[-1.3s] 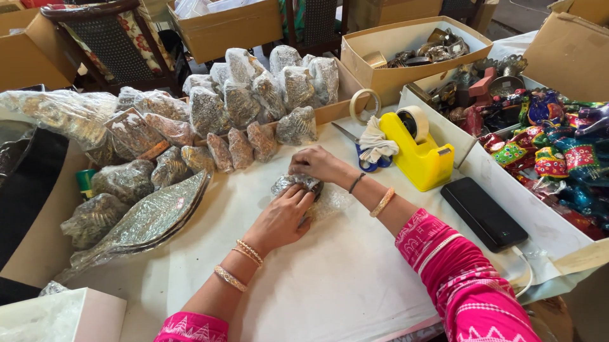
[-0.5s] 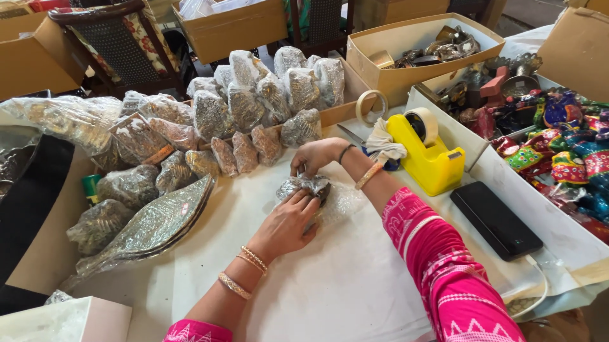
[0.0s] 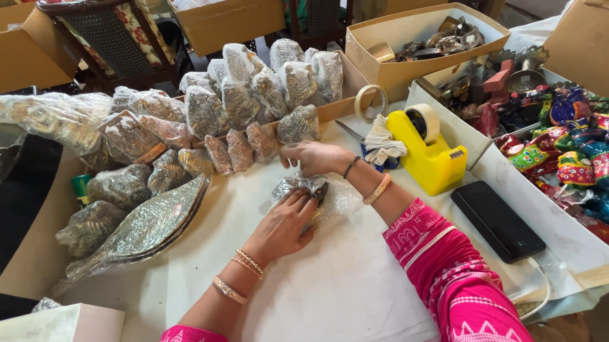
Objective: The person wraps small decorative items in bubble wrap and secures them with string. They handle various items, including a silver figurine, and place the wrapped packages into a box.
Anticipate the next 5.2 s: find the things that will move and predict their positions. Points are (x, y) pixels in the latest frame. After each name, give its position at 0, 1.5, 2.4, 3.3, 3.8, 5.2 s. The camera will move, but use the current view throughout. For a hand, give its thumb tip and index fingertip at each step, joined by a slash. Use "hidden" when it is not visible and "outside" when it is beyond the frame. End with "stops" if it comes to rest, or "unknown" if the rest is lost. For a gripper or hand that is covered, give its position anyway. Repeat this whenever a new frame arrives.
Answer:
small bubble-wrapped metal figurine: (303, 191) (305, 192) (310, 196) (311, 192) (309, 203) (305, 204)
left hand: (312, 231)/(313, 203) (313, 231)/(315, 201) (296, 198)/(297, 177) (291, 207)/(315, 192) (293, 205)/(313, 194) (295, 203)/(299, 192)
right hand: (300, 174)/(289, 169) (308, 183)/(296, 178) (311, 184)/(301, 178) (345, 196)/(337, 181) (322, 195)/(313, 186) (305, 196)/(302, 180)

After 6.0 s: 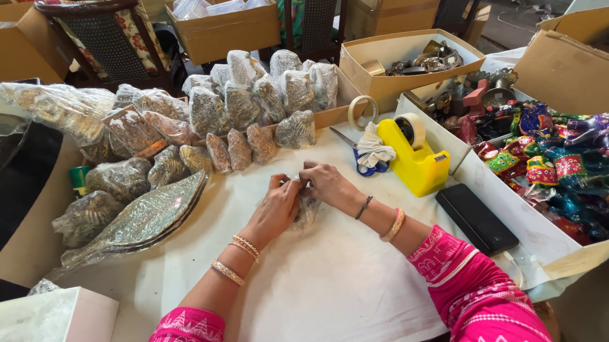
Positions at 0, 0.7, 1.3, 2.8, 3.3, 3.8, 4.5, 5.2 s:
left hand: (296, 200)/(300, 186) (300, 212)/(297, 198) stops
right hand: (303, 190)/(304, 183) (308, 191)/(304, 189) (314, 191)/(303, 189) (309, 189)/(306, 178) (304, 183)/(307, 179) (304, 187)/(303, 184) (318, 188)/(310, 189) (311, 187)/(311, 184)

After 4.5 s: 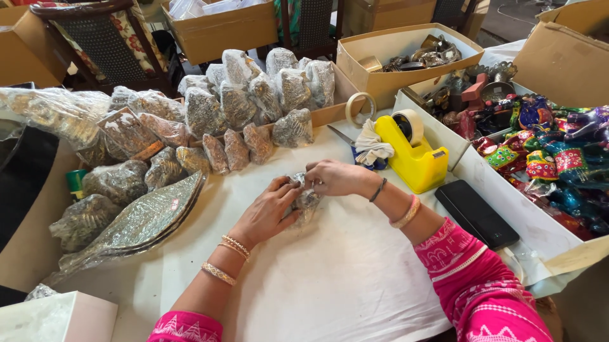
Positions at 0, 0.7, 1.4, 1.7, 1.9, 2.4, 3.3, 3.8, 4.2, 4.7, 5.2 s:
strip of clear tape: hidden hidden (425, 117) (433, 129) (429, 132) (432, 129) (434, 137) (432, 136) (433, 136) (433, 136) (435, 140)
left hand: (299, 213)/(301, 189) (303, 215)/(301, 192) (306, 215)/(305, 190) (310, 225)/(307, 190) stops
right hand: (316, 188)/(309, 189) (310, 186)/(310, 183) (426, 119)/(432, 118) (441, 136)/(444, 138) (433, 141)/(440, 140) (439, 134)/(444, 133) (447, 152)/(451, 150) (442, 154)/(442, 153) (441, 154)/(442, 154) stops

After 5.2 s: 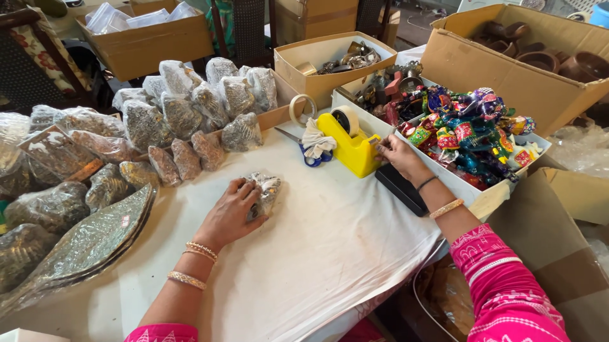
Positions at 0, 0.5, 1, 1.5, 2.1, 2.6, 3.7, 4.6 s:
strip of clear tape: (370, 131) (364, 144) (261, 175) (253, 182) (260, 179) (259, 182) (244, 186) (228, 189)
left hand: (266, 219)/(260, 190) (266, 218)/(259, 189) (264, 220)/(258, 190) (263, 220)/(254, 197) (264, 215)/(255, 183) (265, 215)/(257, 184) (240, 200)/(245, 198) (230, 193)/(233, 181)
right hand: (376, 146)/(377, 146) (364, 141)/(369, 138) (263, 176)/(267, 173) (257, 183)/(260, 177) (261, 184)/(260, 182) (263, 184)/(263, 181) (263, 209)/(249, 203) (266, 197)/(262, 194)

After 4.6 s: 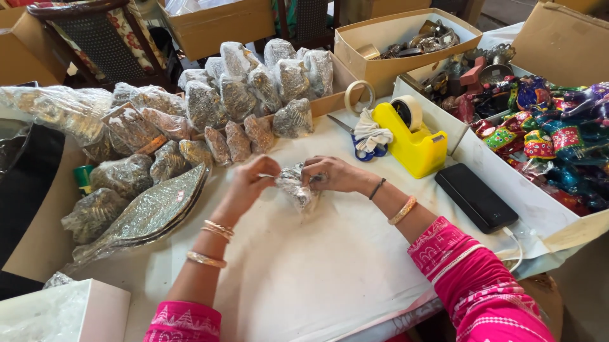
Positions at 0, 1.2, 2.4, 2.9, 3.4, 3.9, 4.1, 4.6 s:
small bubble-wrapped metal figurine: (298, 185) (305, 187) (302, 186) (301, 183) (305, 179) stops
left hand: (275, 181)/(279, 170) (304, 201)/(306, 186) (305, 206)/(308, 186) (302, 200)/(307, 188) (309, 201)/(316, 188) (310, 204)/(312, 189) (311, 203)/(313, 189) (316, 201)/(312, 186)
right hand: (310, 189)/(306, 186) (311, 196)/(306, 182) (311, 191)/(308, 179) (312, 191)/(305, 183) (316, 188)/(309, 171) (322, 173)/(311, 168) (324, 187)/(314, 172) (317, 184)/(315, 172)

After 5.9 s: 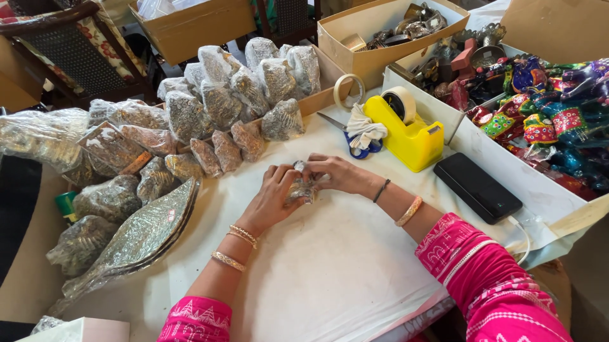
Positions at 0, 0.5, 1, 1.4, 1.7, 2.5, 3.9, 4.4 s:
left hand: (305, 201)/(299, 174) (307, 202)/(296, 178) (307, 203)/(303, 186) (305, 202)/(304, 182) (306, 200)/(304, 184) (305, 195)/(301, 179) (304, 193)/(298, 179) (292, 194)/(289, 172)

